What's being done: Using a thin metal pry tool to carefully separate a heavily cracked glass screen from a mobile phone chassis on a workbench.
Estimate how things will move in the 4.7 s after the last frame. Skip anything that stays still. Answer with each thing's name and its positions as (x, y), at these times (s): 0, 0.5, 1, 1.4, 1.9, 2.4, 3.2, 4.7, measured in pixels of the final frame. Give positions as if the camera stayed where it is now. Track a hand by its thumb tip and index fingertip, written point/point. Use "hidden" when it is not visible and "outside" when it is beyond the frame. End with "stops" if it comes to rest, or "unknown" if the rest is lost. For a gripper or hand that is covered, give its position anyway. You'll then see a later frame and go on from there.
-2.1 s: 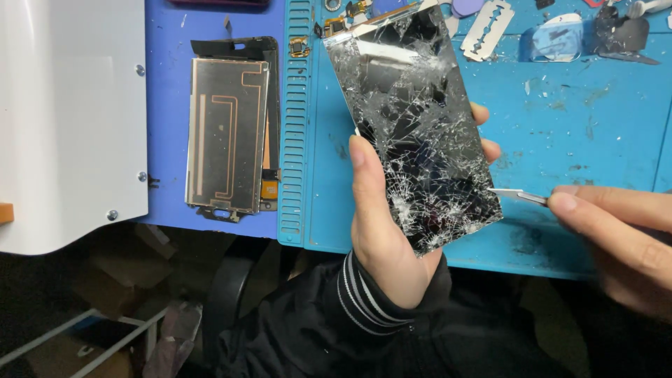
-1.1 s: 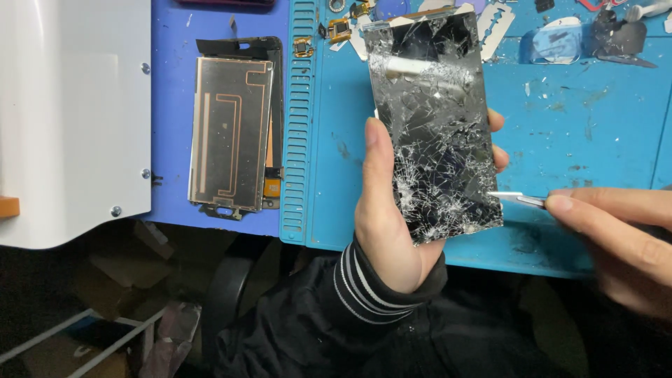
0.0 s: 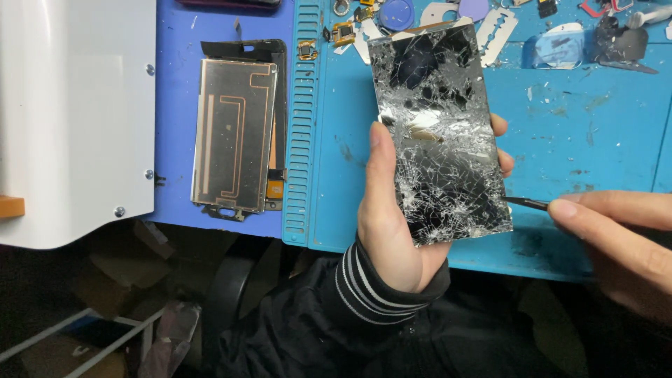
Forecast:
cracked phone screen: (442, 133) (435, 134) (433, 126) (424, 131) (437, 135) (441, 134) stops
thin metal scalpel pry tool: (542, 205) (544, 212) (562, 198) (552, 184) (571, 168) (550, 167) (545, 207) (557, 204)
left hand: (374, 126)/(459, 95) (372, 133)/(458, 102) (368, 125)/(452, 89) (358, 138)/(446, 93) (367, 133)/(460, 98) (376, 132)/(460, 102) (374, 136)/(460, 97) (380, 130)/(460, 98)
right hand: (578, 240)/(561, 211) (581, 254)/(566, 212) (584, 232)/(586, 192) (574, 219)/(574, 188) (586, 215)/(581, 174) (584, 209)/(573, 169) (591, 245)/(570, 205) (592, 244)/(574, 197)

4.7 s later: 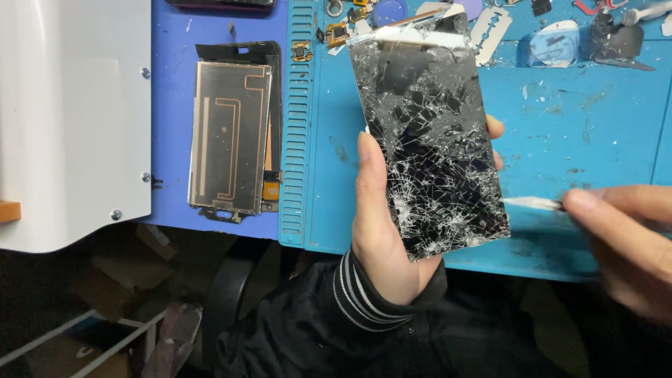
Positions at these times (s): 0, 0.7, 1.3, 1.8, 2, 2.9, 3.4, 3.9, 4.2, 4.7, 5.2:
cracked phone screen: (433, 133) (432, 135) (443, 135) (449, 134) (449, 135) (431, 134) (435, 132) (430, 135) (430, 135) (435, 135) (444, 133)
thin metal scalpel pry tool: (552, 205) (576, 200) (548, 198) (548, 198) (542, 204) (537, 205) (548, 201) (540, 210) (563, 190) (549, 209) (542, 205)
left hand: (369, 134)/(448, 102) (368, 130)/(452, 98) (380, 131)/(469, 111) (384, 129)/(475, 115) (383, 132)/(475, 118) (367, 131)/(452, 98) (369, 132)/(455, 101) (363, 138)/(453, 105) (367, 133)/(452, 99) (368, 130)/(459, 102) (377, 131)/(474, 114)
right hand: (588, 244)/(568, 197) (606, 239)/(594, 187) (577, 212)/(556, 177) (587, 213)/(556, 181) (575, 211)/(551, 186) (573, 217)/(559, 190) (579, 218)/(571, 178) (574, 229)/(559, 195) (593, 218)/(583, 166) (566, 233)/(570, 197) (565, 218)/(557, 191)

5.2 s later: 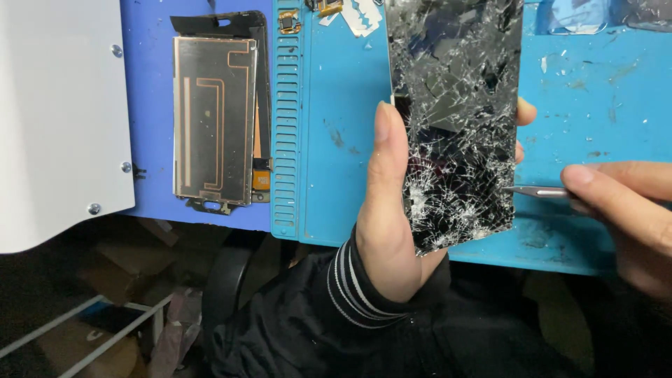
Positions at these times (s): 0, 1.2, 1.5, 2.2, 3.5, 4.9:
cracked phone screen: (458, 113) (463, 115) (472, 113) (487, 124) (499, 130) (494, 133)
thin metal scalpel pry tool: (559, 192) (557, 197) (556, 197) (549, 207) stops
left hand: (381, 112)/(494, 91) (389, 103)/(493, 88) (397, 102)/(502, 95) (414, 103)/(510, 95) (434, 101)/(530, 118) (424, 104)/(518, 108)
right hand: (584, 206)/(578, 178) (579, 209)/(576, 178) (584, 219)/(576, 178) (590, 223)/(562, 191) (575, 253)/(563, 199) (579, 221)/(552, 194)

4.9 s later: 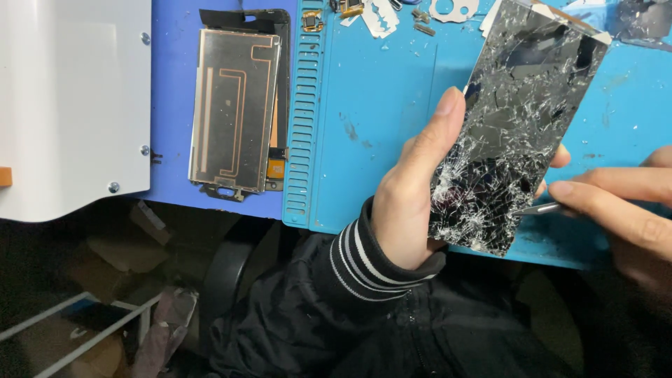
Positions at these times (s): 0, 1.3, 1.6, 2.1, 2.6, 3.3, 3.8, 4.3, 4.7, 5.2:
cracked phone screen: (512, 128) (477, 111) (462, 109) (470, 111) (475, 111) (475, 109) (468, 110) (475, 107) stops
thin metal scalpel pry tool: (552, 208) (549, 195) (545, 192) (566, 189) (560, 187) (585, 164) (570, 179) (570, 196) (561, 188) (560, 189)
left hand: (447, 99)/(536, 105) (407, 98)/(509, 84) (398, 109)/(498, 85) (401, 112)/(504, 91) (408, 106)/(507, 89) (407, 100)/(497, 77) (398, 101)/(493, 75) (404, 101)/(504, 76) (404, 98)/(499, 70) (407, 99)/(499, 77)
right hand: (580, 220)/(556, 193) (594, 224)/(570, 180) (596, 231)/(573, 181) (590, 226)/(572, 179) (597, 215)/(574, 174) (621, 207)/(605, 153) (609, 208)/(595, 170) (580, 208)/(580, 176) (586, 242)/(579, 189) (602, 254)/(577, 194)

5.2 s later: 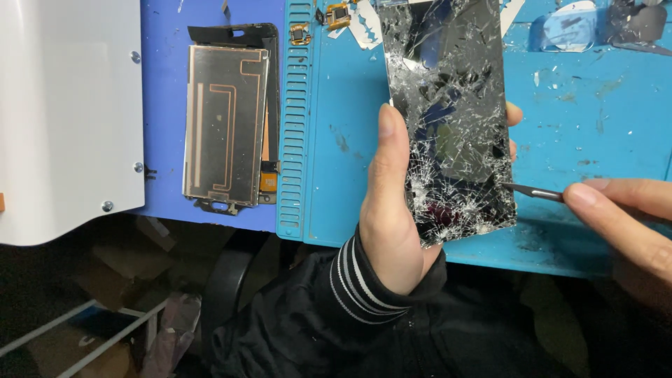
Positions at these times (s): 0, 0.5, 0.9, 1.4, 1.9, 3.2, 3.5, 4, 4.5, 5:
thin metal scalpel pry tool: (552, 194) (550, 197) (547, 197) (540, 192) (550, 189) (554, 196) (576, 178) (550, 192) (548, 197) (553, 197)
left hand: (387, 114)/(478, 89) (383, 115)/(487, 100) (382, 114)/(479, 89) (374, 116)/(464, 81) (381, 121)/(468, 88) (375, 116)/(464, 81) (377, 116)/(452, 76) (376, 118)/(472, 90) (380, 111)/(474, 84) (381, 110)/(477, 90)
right hand: (597, 259)/(569, 200) (603, 260)/(567, 205) (602, 268)/(558, 205) (599, 266)/(551, 202) (592, 260)/(568, 182) (597, 236)/(568, 202) (611, 214)/(597, 174) (596, 238)/(568, 199) (575, 238)/(568, 192) (577, 228)/(584, 184)

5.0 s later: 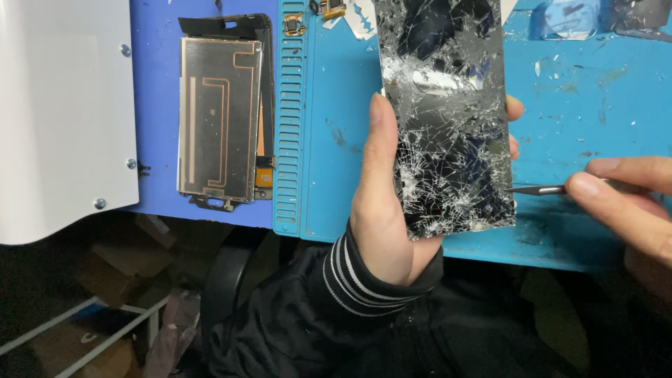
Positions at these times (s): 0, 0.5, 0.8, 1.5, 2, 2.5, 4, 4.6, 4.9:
cracked phone screen: (449, 108) (448, 109) (445, 116) (451, 109) (456, 111) (465, 125) (460, 119) (448, 111) (453, 111)
thin metal scalpel pry tool: (555, 189) (551, 188) (549, 188) (557, 192) (551, 198) (544, 202) (545, 206) (557, 196) (555, 205)
left hand: (378, 99)/(476, 78) (379, 108)/(484, 94) (374, 109)/(474, 82) (381, 99)/(479, 78) (384, 95)/(483, 85) (393, 99)/(492, 83) (391, 93)/(491, 83) (377, 95)/(483, 84) (381, 96)/(477, 72)
right hand: (580, 220)/(587, 176) (604, 241)/(565, 188) (607, 236)/(564, 185) (608, 233)/(577, 188) (588, 242)/(566, 201) (601, 225)/(557, 198) (610, 221)/(568, 202) (624, 215)/(583, 186) (620, 230)/(576, 195)

